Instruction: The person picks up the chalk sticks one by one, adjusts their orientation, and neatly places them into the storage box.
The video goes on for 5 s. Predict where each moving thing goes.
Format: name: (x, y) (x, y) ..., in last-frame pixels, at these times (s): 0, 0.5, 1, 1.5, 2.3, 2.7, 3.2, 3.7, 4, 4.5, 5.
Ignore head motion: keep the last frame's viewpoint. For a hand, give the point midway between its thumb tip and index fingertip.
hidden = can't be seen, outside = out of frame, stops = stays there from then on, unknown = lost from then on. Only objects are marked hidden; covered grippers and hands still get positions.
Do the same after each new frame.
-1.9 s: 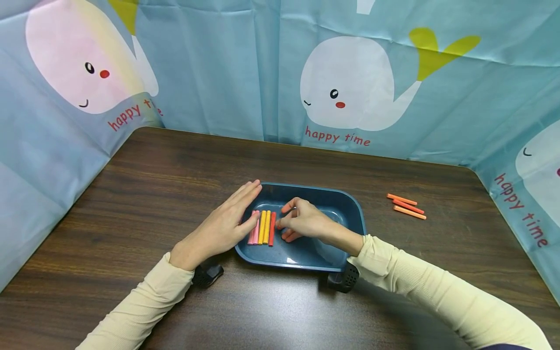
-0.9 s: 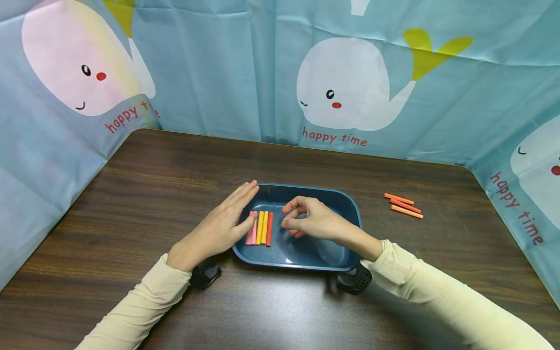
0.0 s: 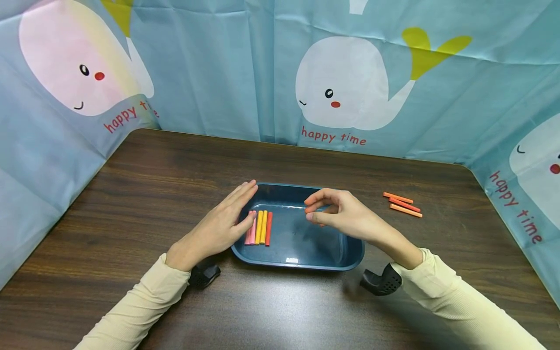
right hand: (302, 213) (323, 204) (339, 202) (356, 202) (389, 199) (395, 201) (397, 201) (396, 201) (396, 201) (395, 203) (394, 208)

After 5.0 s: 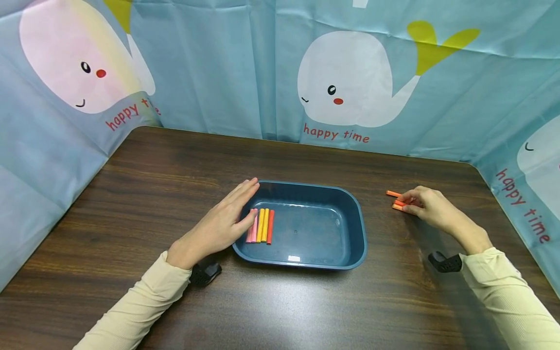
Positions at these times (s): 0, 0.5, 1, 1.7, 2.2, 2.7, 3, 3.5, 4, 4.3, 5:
red chalk stick: (406, 205) (405, 204) (400, 203) (391, 202) (383, 201) (372, 200) (364, 201) (344, 204) (326, 207) (317, 211) (302, 219)
right hand: (397, 207) (395, 205) (389, 201) (380, 198) (372, 195) (361, 194) (353, 195) (335, 197) (316, 200) (306, 205) (291, 212)

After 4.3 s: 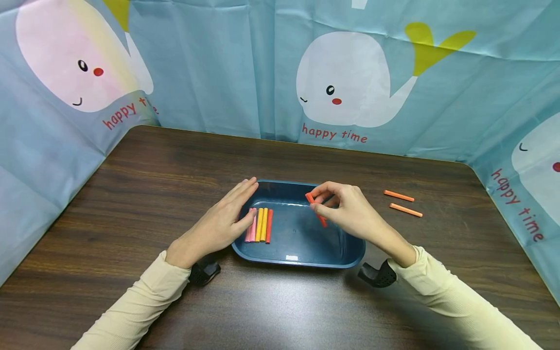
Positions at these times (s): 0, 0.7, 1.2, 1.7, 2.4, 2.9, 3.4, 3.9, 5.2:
red chalk stick: (316, 210) (301, 218) (289, 223) (283, 225) (274, 227) stops
right hand: (305, 204) (290, 211) (280, 217) (276, 217) (276, 217) (282, 217) (290, 215) (309, 204) (361, 196)

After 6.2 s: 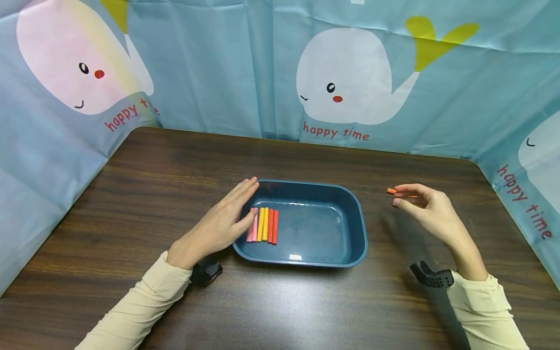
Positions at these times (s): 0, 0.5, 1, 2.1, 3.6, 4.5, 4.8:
light orange chalk stick: (406, 208) (406, 208) (406, 208) (403, 210) (382, 208) (354, 213) (342, 215)
right hand: (390, 197) (397, 204) (398, 210) (396, 209) (376, 204) (346, 212) (334, 213)

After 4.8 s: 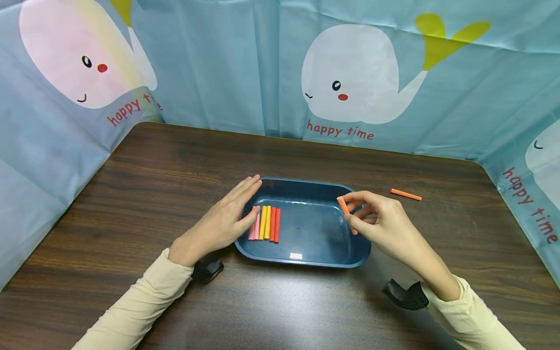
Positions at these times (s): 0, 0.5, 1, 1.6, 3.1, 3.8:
light orange chalk stick: (347, 216) (331, 217) (317, 217) (303, 219) (283, 225) (283, 225)
right hand: (338, 213) (324, 213) (309, 212) (296, 213) (283, 218) (296, 220)

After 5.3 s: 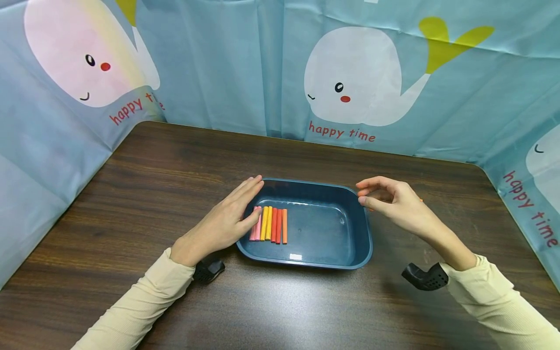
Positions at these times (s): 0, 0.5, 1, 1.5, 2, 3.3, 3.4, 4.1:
orange chalk stick: (420, 199) (420, 199) (420, 199) (420, 199) (420, 199) (404, 196) (404, 196) (399, 197)
right hand: (354, 196) (373, 190) (381, 193) (389, 195) stops

